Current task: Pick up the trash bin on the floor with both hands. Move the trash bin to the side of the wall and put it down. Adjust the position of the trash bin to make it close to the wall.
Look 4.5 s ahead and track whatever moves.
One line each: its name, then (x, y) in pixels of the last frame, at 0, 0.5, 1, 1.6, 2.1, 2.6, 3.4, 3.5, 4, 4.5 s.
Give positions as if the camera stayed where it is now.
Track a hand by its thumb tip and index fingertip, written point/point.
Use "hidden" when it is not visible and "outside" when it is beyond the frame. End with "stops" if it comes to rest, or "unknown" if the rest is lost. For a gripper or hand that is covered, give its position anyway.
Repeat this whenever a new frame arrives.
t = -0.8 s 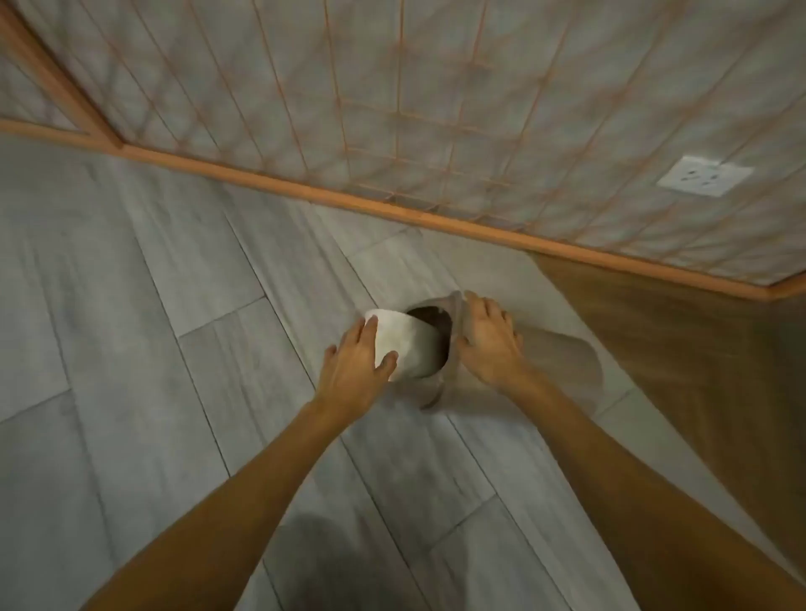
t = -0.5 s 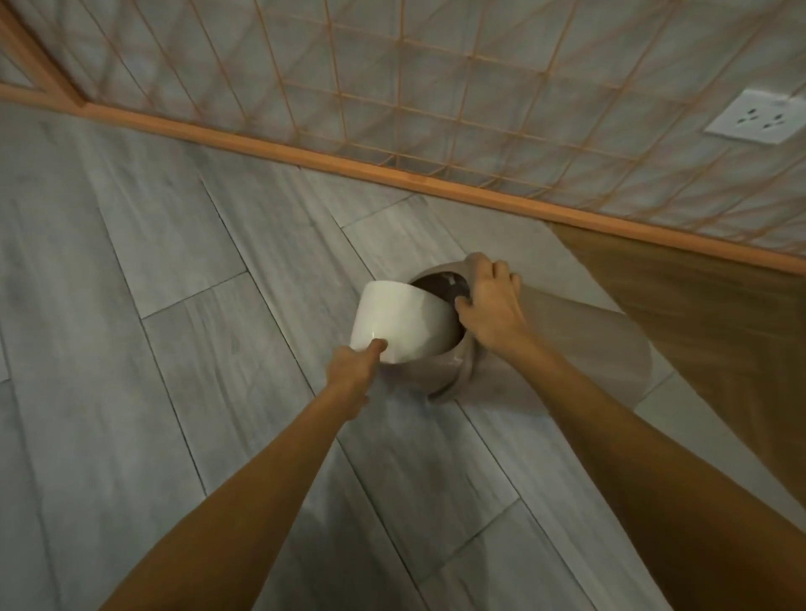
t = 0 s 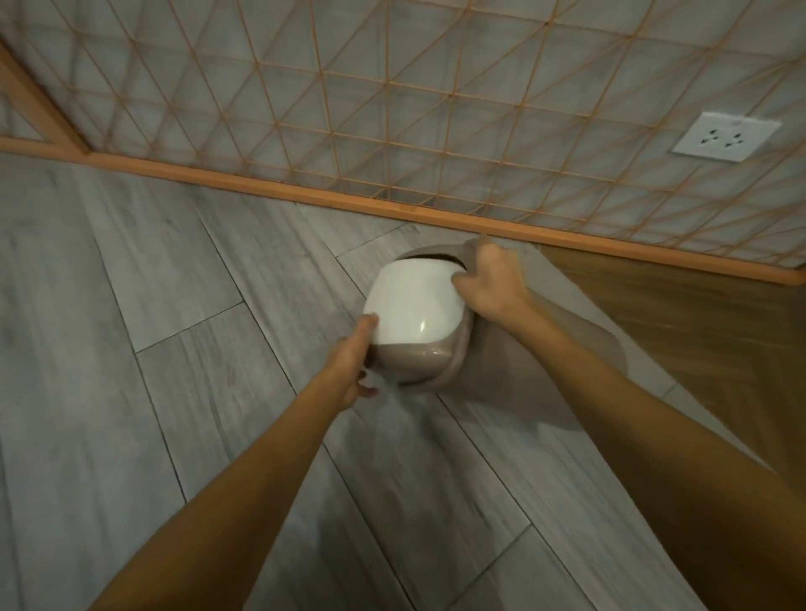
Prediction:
taupe trash bin with white swing lid: (485, 338) (490, 294) (519, 298) (519, 296) (523, 289) (514, 244) (513, 243) (513, 235) (514, 201) (514, 195)
left hand: (379, 313)/(365, 337) (424, 223)/(398, 225) (503, 224)/(462, 180) (483, 255)/(460, 245) (485, 326)/(458, 266) (479, 251)/(460, 207) (471, 268)/(455, 233) (472, 257)/(460, 228) (478, 205)/(461, 190) (477, 190)/(459, 201)
right hand: (463, 274)/(470, 257) (559, 253)/(572, 214) (588, 341)/(614, 330) (607, 332)/(614, 304) (571, 340)/(604, 277) (559, 269)/(600, 203) (560, 283)/(586, 237) (560, 271)/(582, 227) (558, 219)/(567, 199) (554, 207)/(578, 187)

